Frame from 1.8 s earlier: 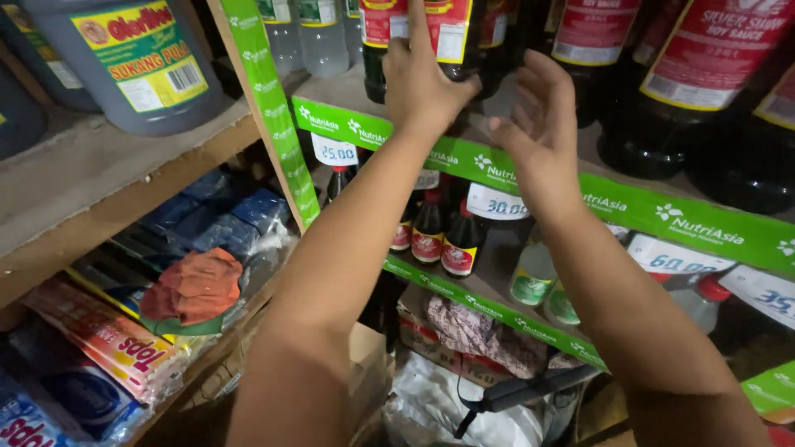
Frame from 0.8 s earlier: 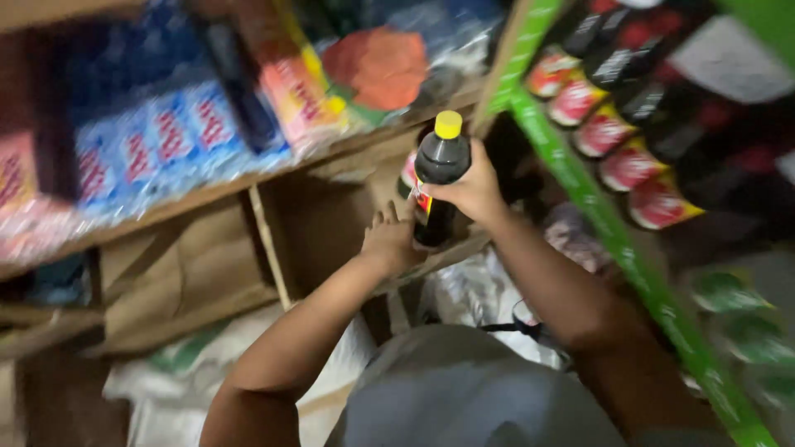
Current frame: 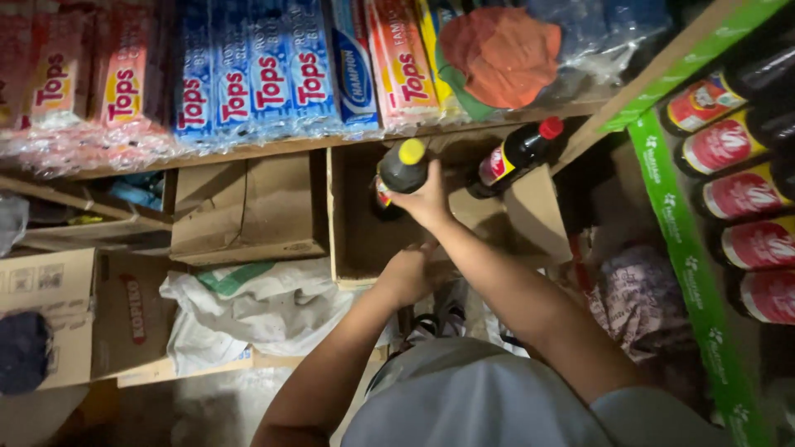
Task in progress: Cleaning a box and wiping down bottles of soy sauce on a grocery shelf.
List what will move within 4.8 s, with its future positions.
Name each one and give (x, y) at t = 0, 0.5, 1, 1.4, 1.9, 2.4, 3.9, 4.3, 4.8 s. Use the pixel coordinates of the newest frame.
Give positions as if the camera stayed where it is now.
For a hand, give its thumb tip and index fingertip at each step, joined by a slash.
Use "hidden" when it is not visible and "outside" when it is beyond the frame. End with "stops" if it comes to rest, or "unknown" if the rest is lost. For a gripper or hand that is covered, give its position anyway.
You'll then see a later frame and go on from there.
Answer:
yellow-capped Datu Puti soy sauce bottle: (397, 180) (379, 172) (368, 165) (389, 165) stops
yellow-capped Datu Puti soy sauce bottle: hidden hidden hidden hidden hidden hidden (464, 185) (454, 171) (472, 169)
left hand: (448, 279)/(437, 243) (440, 269)/(431, 247) (412, 225)/(407, 205) (506, 222)/(498, 197) outside unknown
right hand: (387, 191)/(414, 157) (361, 188)/(386, 149) (376, 189)/(391, 148) (501, 169)/(502, 148) outside unknown

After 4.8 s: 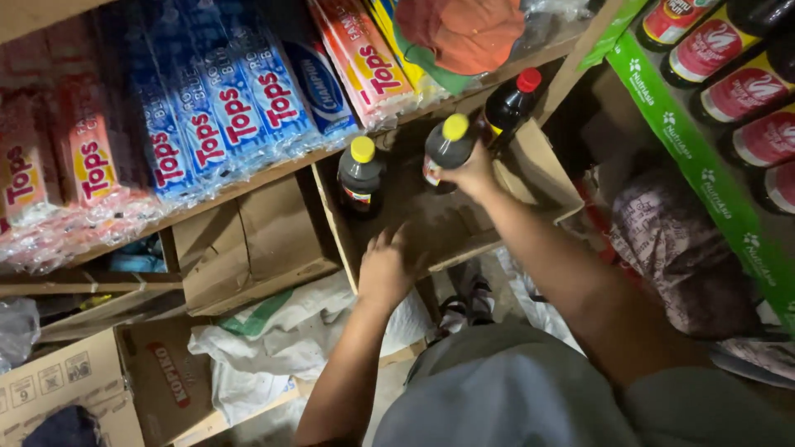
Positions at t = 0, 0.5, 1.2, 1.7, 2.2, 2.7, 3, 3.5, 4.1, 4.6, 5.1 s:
yellow-capped Datu Puti soy sauce bottle: (447, 151) (449, 151) (471, 140) stops
yellow-capped Datu Puti soy sauce bottle: hidden hidden hidden hidden hidden hidden outside (546, 157) (453, 189) (464, 187) hidden
left hand: (425, 257)/(405, 222) (425, 251)/(407, 218) outside unknown
right hand: (432, 173)/(451, 133) (443, 177)/(460, 124) outside unknown

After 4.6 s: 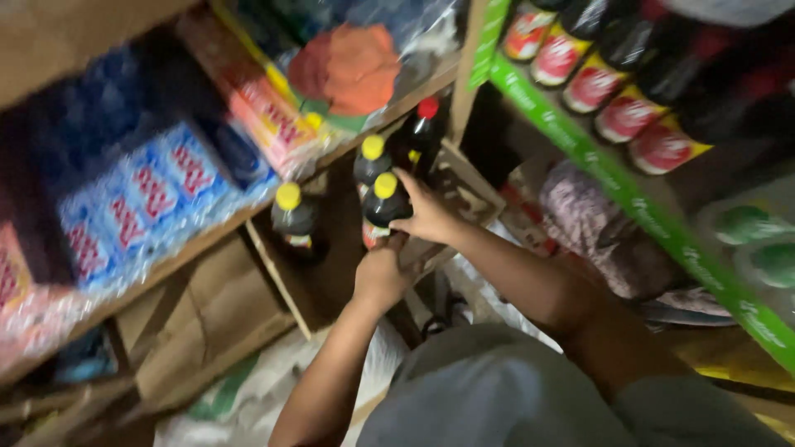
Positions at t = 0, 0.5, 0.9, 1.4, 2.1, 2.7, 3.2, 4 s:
yellow-capped Datu Puti soy sauce bottle: hidden hidden hidden outside outside (490, 175) (435, 221) hidden
left hand: (418, 267)/(403, 238) (710, 91)/(752, 1) outside outside outside (470, 243)/(448, 157) (410, 283)/(405, 240) (468, 206)/(471, 188)
right hand: (390, 227)/(396, 164) outside outside outside outside (467, 205)/(480, 134) (427, 233)/(443, 193) (462, 210)/(456, 171)

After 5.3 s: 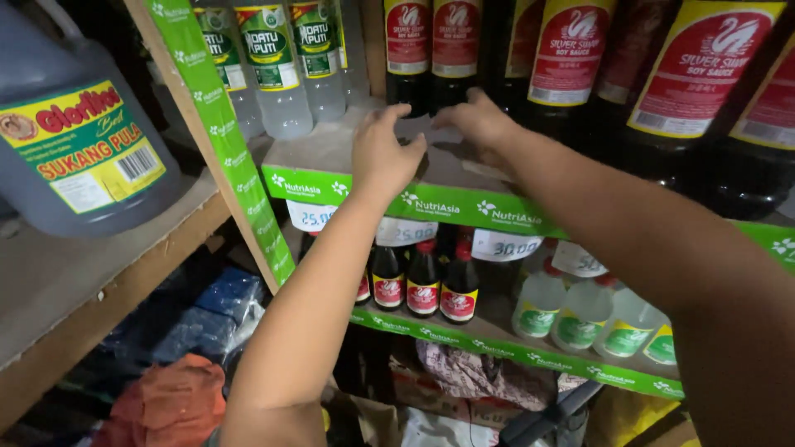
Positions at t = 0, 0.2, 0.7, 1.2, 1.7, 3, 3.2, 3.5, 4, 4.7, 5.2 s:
red-capped Silver Swan soy sauce bottle: (455, 50) (449, 41) (452, 44) (439, 64) (366, 189) (353, 228) (368, 245) (332, 291) outside outside outside
red-capped Silver Swan soy sauce bottle: (406, 47) (406, 47) (406, 47) (406, 47) (406, 47) (415, 48) (420, 60) (406, 114) (290, 388) outside outside
left hand: (420, 137)/(406, 109) (423, 132)/(407, 105) (422, 131)/(409, 103) (405, 90)/(398, 80) (355, 170)/(375, 172) (351, 247)/(354, 210) (356, 261)/(359, 226) (328, 299)/(340, 258) outside outside outside
right hand: (434, 123)/(446, 101) (434, 101)/(458, 77) (434, 73)/(459, 56) (426, 77)/(438, 79) (413, 99)/(415, 109) (399, 94)/(401, 85) (403, 108)/(407, 79) (398, 109)/(391, 106) (305, 385)/(290, 338) outside outside

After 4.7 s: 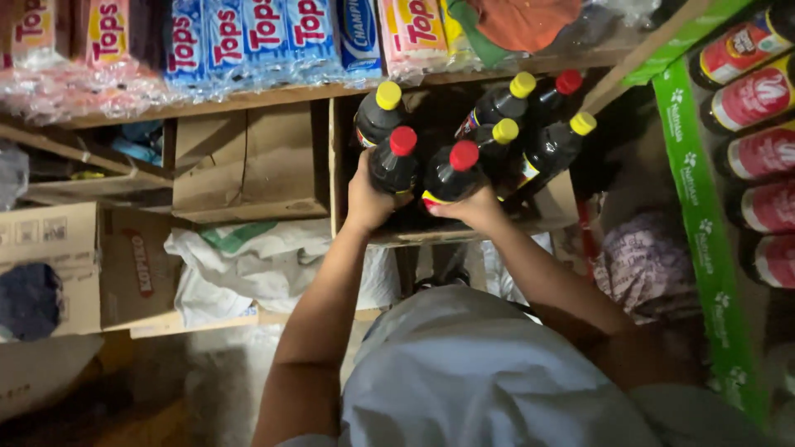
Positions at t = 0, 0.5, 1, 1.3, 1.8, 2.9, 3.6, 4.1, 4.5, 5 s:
red-capped Silver Swan soy sauce bottle: (393, 168) (393, 165) (398, 164) (393, 162) (468, 147) stops
orange and green cleaning rag: (515, 22) (515, 22) (515, 22) outside (707, 82) outside outside outside outside hidden
left hand: (413, 193)/(378, 147) (408, 193)/(374, 147) (412, 195)/(381, 146) (413, 199)/(374, 147) (540, 171)/(544, 122) outside outside outside outside outside
right hand: (433, 212)/(439, 175) (432, 216)/(436, 180) (521, 94)/(533, 70) (510, 46)/(504, 2) (714, 90)/(704, 77) outside outside outside outside outside

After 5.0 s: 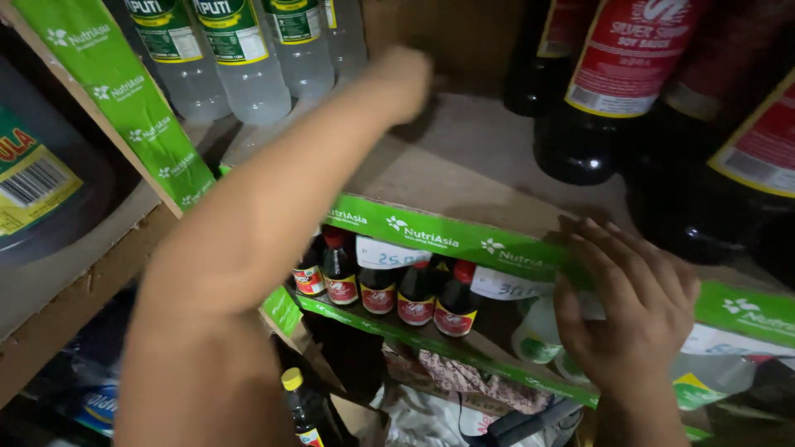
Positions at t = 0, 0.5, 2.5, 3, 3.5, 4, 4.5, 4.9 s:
orange and green cleaning rag: hidden hidden hidden hidden hidden (313, 338) (376, 350) (405, 373)
left hand: (412, 94)/(412, 91) (438, 108)/(433, 107) unknown
right hand: (566, 274)/(576, 237) (568, 282)/(585, 250) (585, 277)/(583, 247) (590, 285)/(589, 254) (569, 304)/(567, 268) (463, 407)/(460, 385) (415, 371)/(410, 355) (416, 351)/(392, 365)

